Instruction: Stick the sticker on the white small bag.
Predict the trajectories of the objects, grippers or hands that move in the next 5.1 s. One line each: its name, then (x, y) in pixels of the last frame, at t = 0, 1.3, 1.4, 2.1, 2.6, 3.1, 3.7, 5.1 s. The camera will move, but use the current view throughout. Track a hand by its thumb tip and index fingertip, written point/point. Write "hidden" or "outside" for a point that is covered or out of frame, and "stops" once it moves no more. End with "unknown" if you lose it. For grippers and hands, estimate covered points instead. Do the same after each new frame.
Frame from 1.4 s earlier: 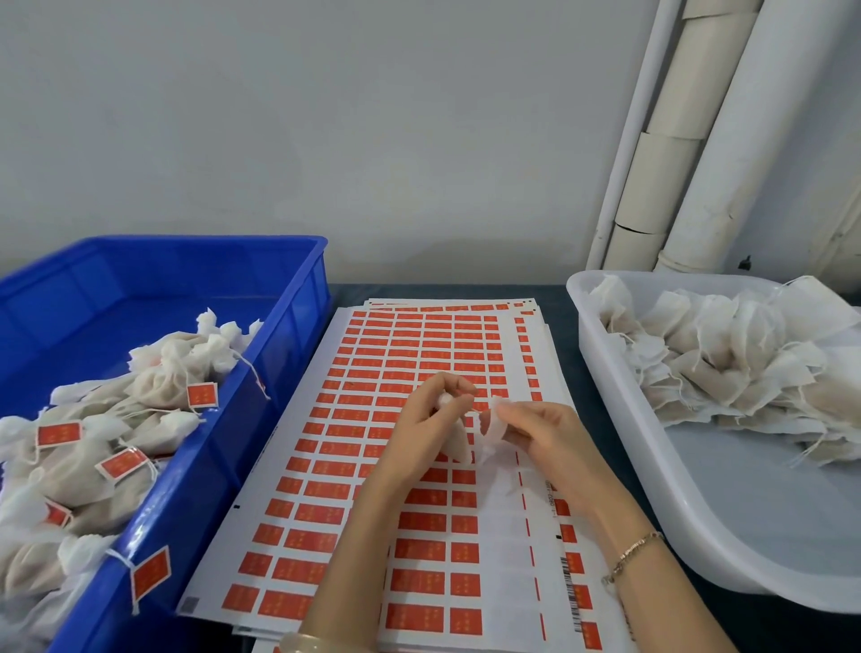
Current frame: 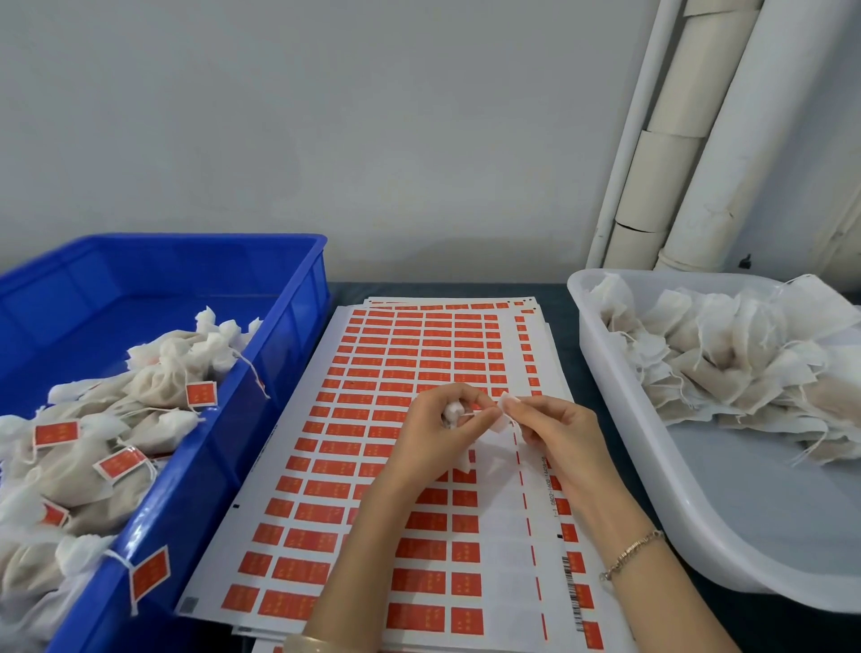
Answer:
small white drawstring bag: (457, 428) (448, 426) (446, 426) (448, 433) (446, 436) (441, 449) (438, 448) (450, 437)
red sticker: (502, 413) (496, 402) (491, 401) (494, 403) (494, 404) (491, 414) (480, 413) (494, 415)
left hand: (502, 405)/(501, 406) (489, 395)/(490, 401) (485, 393)/(484, 399) (486, 395)/(488, 408) (488, 396)/(486, 409) (481, 397)/(481, 431) (470, 389)/(466, 424) (492, 412)/(493, 415)
right hand: (503, 399)/(506, 396) (517, 379)/(498, 387) (522, 376)/(501, 387) (501, 400)/(506, 393) (502, 397)/(508, 386) (496, 406)/(496, 398) (490, 419)/(483, 398) (491, 409)/(491, 405)

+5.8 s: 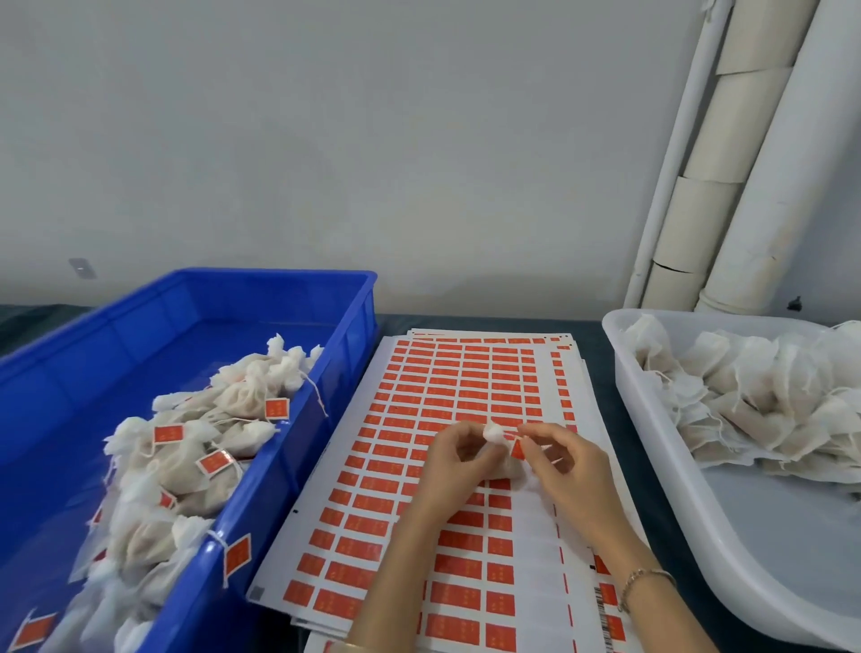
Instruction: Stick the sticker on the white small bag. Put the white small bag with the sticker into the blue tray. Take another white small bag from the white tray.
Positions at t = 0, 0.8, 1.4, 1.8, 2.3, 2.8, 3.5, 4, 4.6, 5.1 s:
small white drawstring bag: (499, 450) (299, 410) (210, 423) stops
red sticker: (518, 448) (361, 435) (215, 422) (215, 429) stops
small white drawstring bag: hidden hidden hidden hidden (679, 395) (669, 391) (606, 357) (470, 488) (467, 492) (472, 496)
left hand: (506, 439)/(503, 433) (279, 409)/(295, 406) (183, 423)/(210, 412) (498, 408)/(507, 378) (660, 379)/(659, 366) (653, 372)/(646, 362) (607, 305)/(605, 313) (478, 434)/(491, 443) (484, 439)/(490, 450) (495, 443)/(500, 458)
right hand: (518, 441)/(519, 429) (279, 418)/(280, 391) (209, 430)/(193, 400) (461, 445)/(445, 418) (703, 394)/(690, 392) (668, 391)/(668, 404) (621, 310)/(609, 318) (490, 451)/(480, 441) (491, 447)/(490, 445) (507, 446)/(514, 458)

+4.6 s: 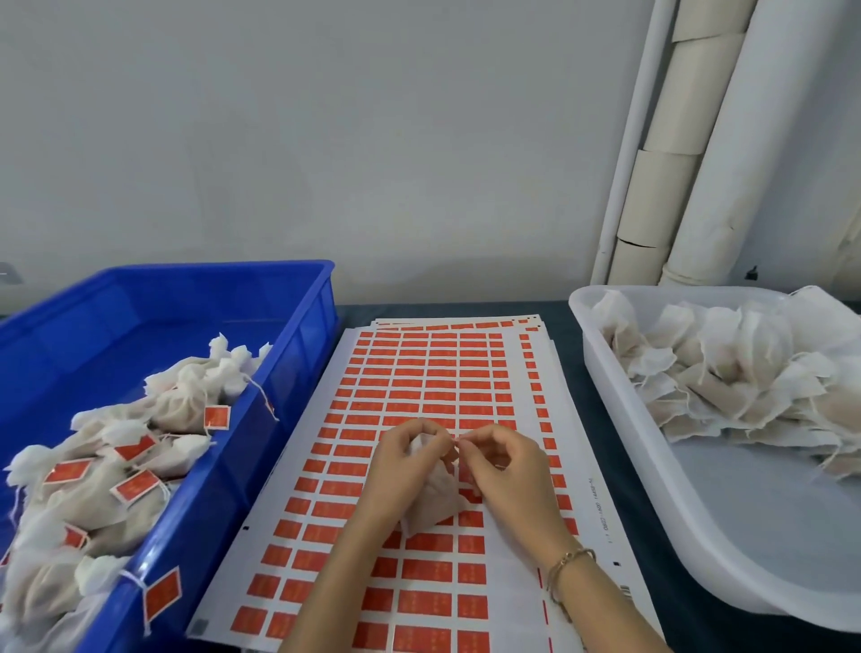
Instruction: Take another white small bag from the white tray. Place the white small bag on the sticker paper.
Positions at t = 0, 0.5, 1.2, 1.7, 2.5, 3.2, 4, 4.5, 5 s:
small white drawstring bag: (435, 490) (440, 493) (460, 478) (449, 454) (430, 428) (443, 433) (455, 446) stops
left hand: (450, 432)/(457, 443) (461, 437)/(467, 451) (456, 425)/(474, 428) (449, 429)/(469, 440) (437, 418)/(452, 416) (435, 410)/(453, 413) (455, 423)/(459, 430) (453, 424)/(461, 429) (458, 420)/(472, 433)
right hand: (458, 440)/(456, 438) (475, 437)/(482, 450) (529, 409)/(536, 411) (530, 409)/(536, 413) (460, 451)/(463, 459) (478, 419)/(480, 413) (468, 425)/(474, 407) (467, 435)/(467, 432) (460, 436)/(457, 431)

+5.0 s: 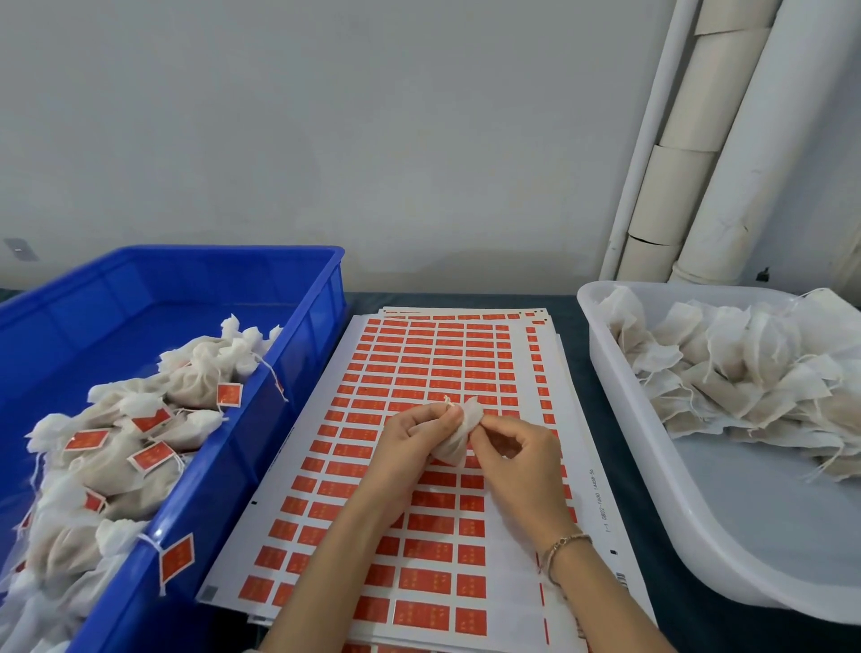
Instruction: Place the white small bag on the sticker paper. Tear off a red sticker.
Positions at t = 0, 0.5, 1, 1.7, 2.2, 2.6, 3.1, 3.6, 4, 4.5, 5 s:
small white drawstring bag: (456, 432) (455, 433) (458, 436) (450, 459) (442, 457) (443, 457) (450, 467) (457, 440) hidden hidden hidden
left hand: (463, 407)/(477, 420) (464, 419)/(462, 419) (464, 416)/(466, 419) (461, 402)/(476, 409) (463, 410)/(465, 427) (471, 418)/(470, 427) (462, 418)/(477, 414) (459, 393)/(481, 390) (516, 403)/(508, 384) (514, 409)/(508, 388) (506, 398)/(503, 388)
right hand: (464, 423)/(461, 418) (471, 433)/(474, 407) (470, 430)/(470, 410) (471, 422)/(474, 415) (484, 421)/(488, 412) (488, 419)/(492, 415) (513, 414)/(528, 387) (521, 410)/(521, 394) (526, 410)/(518, 393) (530, 399)/(530, 381) (528, 398)/(532, 380)

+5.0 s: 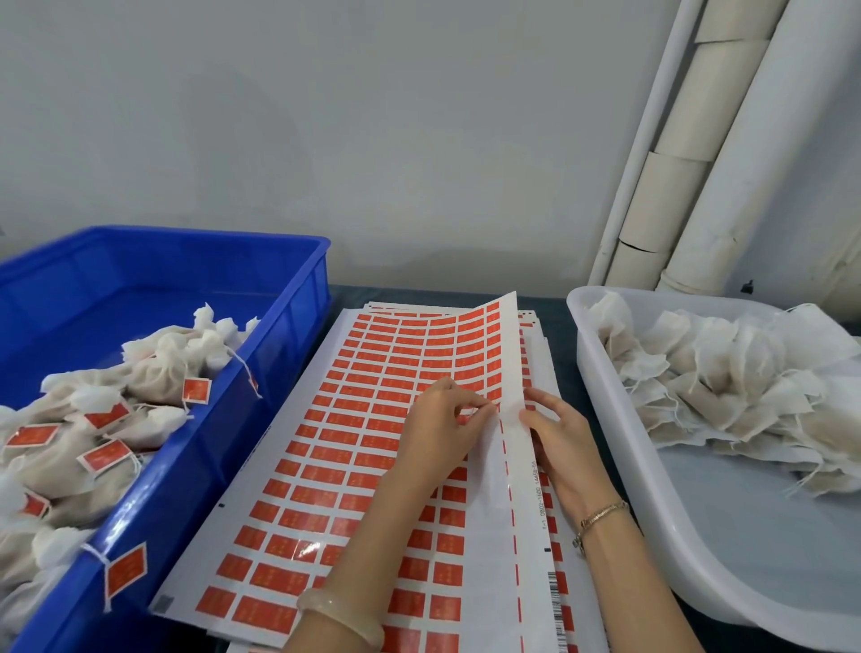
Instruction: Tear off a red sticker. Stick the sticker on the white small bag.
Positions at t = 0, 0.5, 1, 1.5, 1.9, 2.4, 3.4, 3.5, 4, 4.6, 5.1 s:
red sticker: (487, 407) (478, 402) (446, 383) (482, 411) (504, 406) (513, 402) (487, 419) (487, 419) (487, 417) (479, 404) (481, 406)
left hand: (491, 402)/(489, 391) (475, 392)/(477, 392) (446, 367)/(442, 368) (485, 404)/(484, 401) (467, 403)/(477, 384) (473, 405)/(479, 401) (492, 411)/(491, 413) (489, 409)/(490, 409) (484, 405)/(485, 408) (474, 395)/(475, 401) (477, 395)/(476, 403)
right hand: (514, 403)/(518, 385) (513, 406)/(520, 389) (517, 408)/(525, 391) (484, 411)/(487, 404) (513, 388)/(509, 381) (517, 390)/(490, 384) (496, 404)/(502, 398) (496, 404)/(502, 398) (497, 404)/(501, 399) (501, 395)/(506, 390) (496, 406)/(504, 393)

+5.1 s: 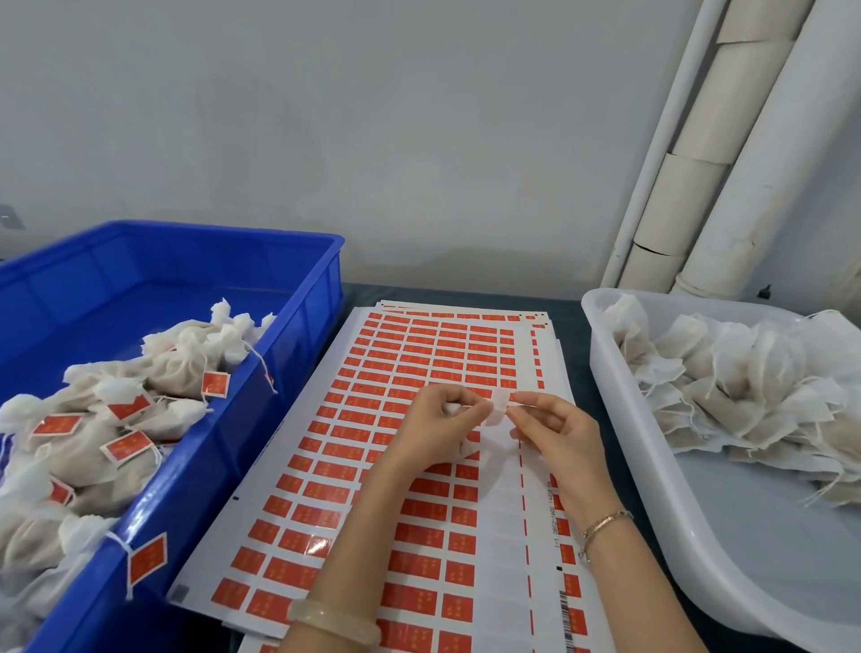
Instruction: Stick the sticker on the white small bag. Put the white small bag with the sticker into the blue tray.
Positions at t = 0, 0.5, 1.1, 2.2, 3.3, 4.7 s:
small white drawstring bag: (460, 432) (462, 439) (459, 442) (455, 449) (469, 427) hidden
red sticker: (498, 405) (501, 412) (489, 412) (494, 413) (489, 425) hidden
left hand: (490, 395)/(490, 403) (497, 404)/(501, 408) (484, 396)/(491, 409) (487, 394)/(494, 407) (472, 404)/(465, 390) (227, 307)/(253, 289)
right hand: (509, 407)/(518, 394) (506, 405)/(512, 394) (500, 412)/(502, 395) (498, 409)/(502, 391) (489, 413)/(490, 396) (285, 378)/(266, 358)

